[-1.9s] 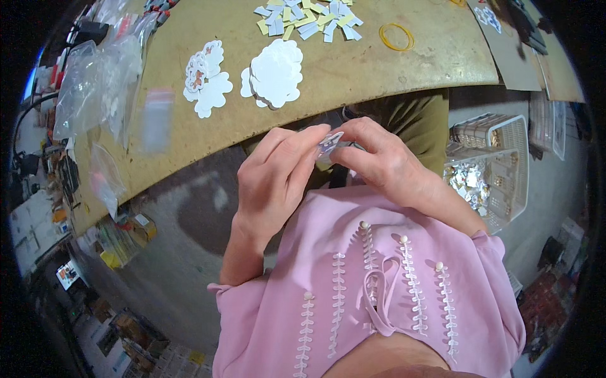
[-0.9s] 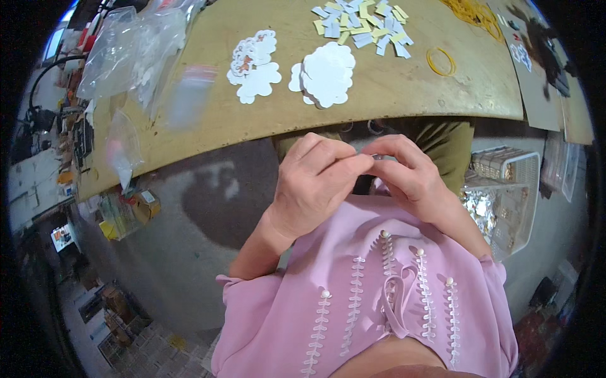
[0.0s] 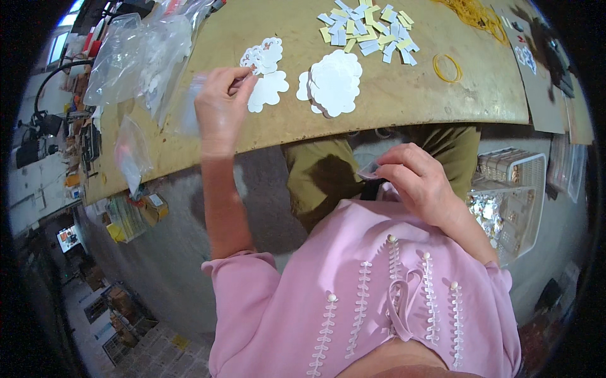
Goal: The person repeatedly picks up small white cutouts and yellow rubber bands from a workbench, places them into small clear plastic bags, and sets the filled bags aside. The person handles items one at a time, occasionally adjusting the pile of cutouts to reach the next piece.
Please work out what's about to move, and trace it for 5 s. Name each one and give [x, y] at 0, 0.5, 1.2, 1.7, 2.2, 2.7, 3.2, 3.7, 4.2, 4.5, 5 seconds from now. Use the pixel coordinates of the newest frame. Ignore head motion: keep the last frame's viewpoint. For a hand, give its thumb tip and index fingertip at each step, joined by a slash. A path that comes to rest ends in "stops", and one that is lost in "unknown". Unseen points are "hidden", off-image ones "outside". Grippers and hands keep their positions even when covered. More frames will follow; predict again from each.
small clear zip bag: [370, 171] [371, 161] [375, 158] [382, 157] [389, 157] [389, 157] [391, 150] [392, 139] [389, 144] [391, 139] [407, 140]
small orange-printed cutout: [253, 62] [265, 90] hidden hidden hidden hidden hidden hidden hidden hidden hidden
small yellow and white adhesive strips: hidden hidden hidden hidden [359, 50] [346, 34] [325, 24] [393, 125] [397, 143] [402, 142] [408, 140]
small white adhesive strip: hidden hidden hidden hidden hidden hidden hidden [386, 113] [345, 80] [327, 38] hidden
left hand: [254, 78]/[246, 71] [254, 102]/[252, 97] [364, 166]/[370, 153] [337, 101]/[342, 90] [357, 55]/[351, 46] [346, 38]/[344, 37] [333, 28]/[332, 25] [388, 119]/[389, 108] [341, 86]/[350, 78] [321, 42]/[319, 35] outside
right hand: [390, 181]/[384, 172] [387, 184]/[388, 170] [383, 187]/[385, 169] [398, 179]/[395, 165] [403, 177]/[402, 166] [400, 177]/[400, 166] [406, 173]/[404, 161] [408, 163]/[405, 151] [407, 173]/[408, 158] [413, 162]/[413, 152] [418, 159]/[419, 148]

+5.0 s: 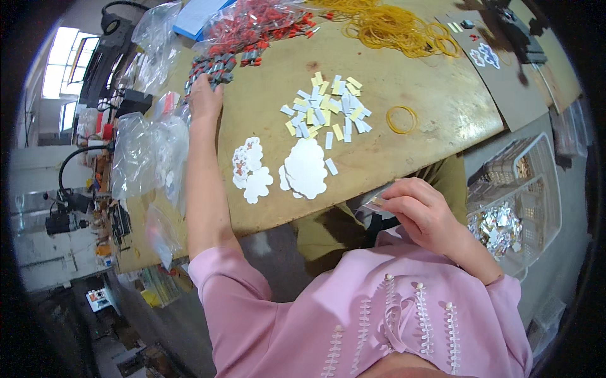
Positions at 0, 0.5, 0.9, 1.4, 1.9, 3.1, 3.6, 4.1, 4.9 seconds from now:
small clear zip bag: [378, 200] [378, 193] [383, 196] [395, 192] [410, 175] [400, 191] [395, 196] [392, 202] [387, 211]
small yellow and white adhesive strips: [379, 200] [383, 199] [387, 198] [391, 197] [405, 178] hidden hidden hidden hidden
small gray and red part: [203, 79] [332, 144] [387, 191] hidden hidden hidden hidden hidden hidden
small red clips: hidden hidden hidden [302, 27] [377, 101] hidden hidden hidden hidden
small dark scrap: hidden hidden hidden hidden hidden [416, 46] [416, 46] [436, 65] hidden
left hand: [219, 84]/[208, 78] [325, 153]/[321, 131] [356, 173]/[368, 155] [305, 38]/[302, 31] [367, 103]/[368, 99] [383, 25]/[378, 28] [407, 47]/[403, 42] [432, 67]/[431, 66] [371, 62]/[368, 58]
right hand: [393, 213]/[388, 205] [397, 209]/[391, 198] [396, 218]/[394, 208] [410, 212]/[407, 200] [420, 191]/[421, 183] [413, 216]/[411, 201] [408, 225]/[407, 206] [405, 230]/[403, 212] [399, 238]/[397, 220]

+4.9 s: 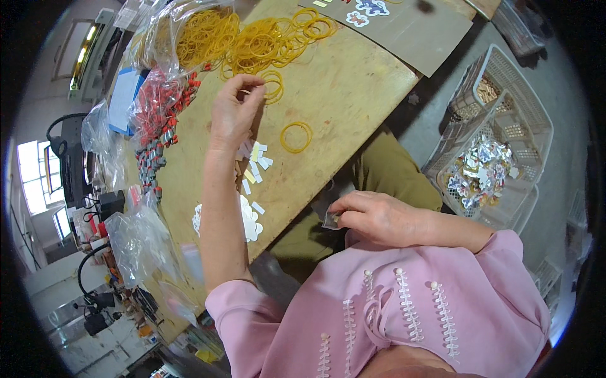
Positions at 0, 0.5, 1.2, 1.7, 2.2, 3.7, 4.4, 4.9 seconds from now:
small clear zip bag: [332, 219] [331, 218] [334, 222] [333, 223] [333, 228] [311, 232] [304, 238] [302, 233]
small bunch of yellow rubber bands: [269, 87] [278, 89] [277, 120] [269, 120] [222, 136] [311, 226] [305, 236] [304, 234]
left hand: [261, 87]/[259, 84] [277, 102]/[271, 101] [282, 119]/[277, 116] [263, 114]/[262, 109] [228, 142]/[224, 115] [304, 238]/[302, 231] [309, 253]/[301, 237] [298, 236]/[295, 228]
right hand: [357, 238]/[344, 225] [356, 237]/[344, 224] [354, 236]/[345, 227] [354, 234]/[346, 228] [353, 237]/[344, 232] [321, 235]/[314, 234] [317, 238]/[309, 239] [314, 227]/[304, 228]

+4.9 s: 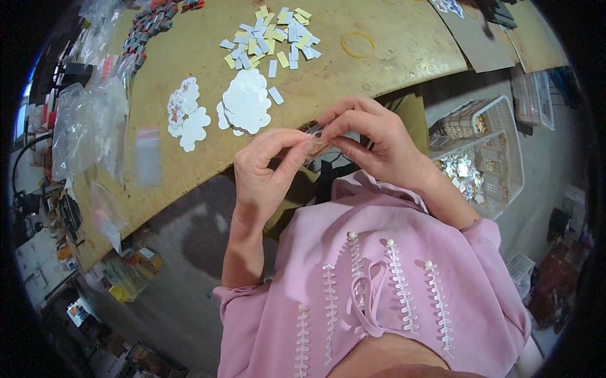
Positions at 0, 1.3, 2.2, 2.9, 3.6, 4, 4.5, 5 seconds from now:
small clear zip bag: [316, 145] [336, 148] [350, 156] [349, 150] [350, 165] [356, 168] [458, 176] hidden
small orange-printed cutout: hidden hidden [337, 138] [334, 131] [333, 141] [354, 150] hidden hidden
small red clips: hidden hidden hidden [352, 133] [344, 148] hidden hidden hidden
small bunch of yellow rubber bands: [318, 147] [326, 148] [351, 168] [348, 159] [350, 168] [357, 177] hidden hidden
left hand: [307, 149]/[307, 138] [299, 144]/[298, 144] [268, 151]/[269, 123] [308, 158]/[314, 132] [317, 158]/[318, 143] [335, 161]/[341, 146] [199, 151]/[190, 147] [162, 159]/[155, 161]
right hand: [335, 142]/[328, 137] [347, 115]/[340, 114] [349, 141]/[327, 129] [355, 148]/[329, 130] [353, 150]/[330, 150] [348, 154]/[335, 145] [463, 167]/[458, 149] [426, 128]/[428, 130]

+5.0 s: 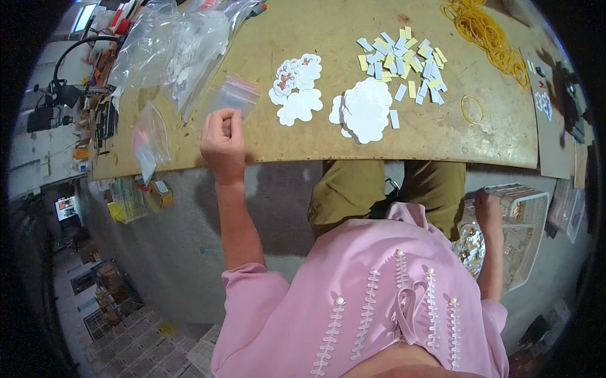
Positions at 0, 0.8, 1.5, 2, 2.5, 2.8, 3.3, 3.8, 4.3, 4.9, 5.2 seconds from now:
small clear zip bag: [235, 98] [231, 98] [232, 101] [241, 134] [393, 192] [394, 189] [398, 185] [398, 201] [399, 196] [400, 190] [403, 184]
left hand: [241, 114]/[233, 113] [231, 114]/[228, 112] [229, 112]/[224, 112] [248, 138]/[244, 134] [386, 197]/[388, 183] [387, 194]/[380, 186] [379, 189]/[383, 187] [382, 212]/[384, 206] [356, 139]/[350, 117] [358, 130]/[350, 114] [343, 121]/[345, 114]
right hand: [476, 195]/[477, 196] [435, 176]/[430, 165] [423, 180]/[420, 172] [407, 188]/[403, 185] [394, 181]/[386, 192] [391, 183]/[393, 191] [394, 183]/[397, 196] [407, 215]/[403, 202] [410, 210]/[403, 198] [407, 207]/[403, 196] [408, 203]/[405, 192]

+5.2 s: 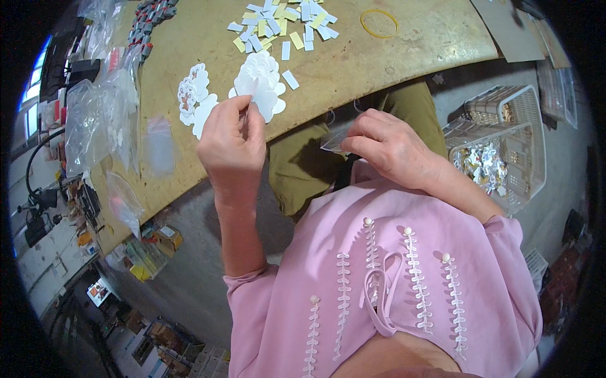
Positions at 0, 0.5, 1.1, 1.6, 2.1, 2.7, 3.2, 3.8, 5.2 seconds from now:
small clear zip bag: [336, 141] [322, 134] [326, 166] [321, 172] [315, 162] [324, 165] [325, 159] [323, 152] [342, 141]
large blue-printed cutout: [259, 97] [270, 124] [314, 155] [318, 158] [315, 159] [324, 164] hidden hidden hidden
small orange-printed cutout: hidden hidden hidden hidden hidden [182, 101] [189, 93] [169, 109] hidden
left hand: [249, 109]/[247, 102] [251, 131]/[245, 128] [311, 162]/[308, 148] [310, 164]/[307, 162] [317, 168]/[309, 148] [242, 134]/[233, 125] [197, 102]/[190, 98] [177, 112]/[173, 109] [155, 51]/[149, 46]
right hand: [361, 156]/[350, 146] [349, 155]/[338, 143] [341, 170]/[326, 163] [336, 171]/[325, 169] [333, 160]/[326, 155] [347, 162]/[335, 157] [352, 158]/[339, 154] [352, 161]/[339, 151] [367, 154]/[356, 144]

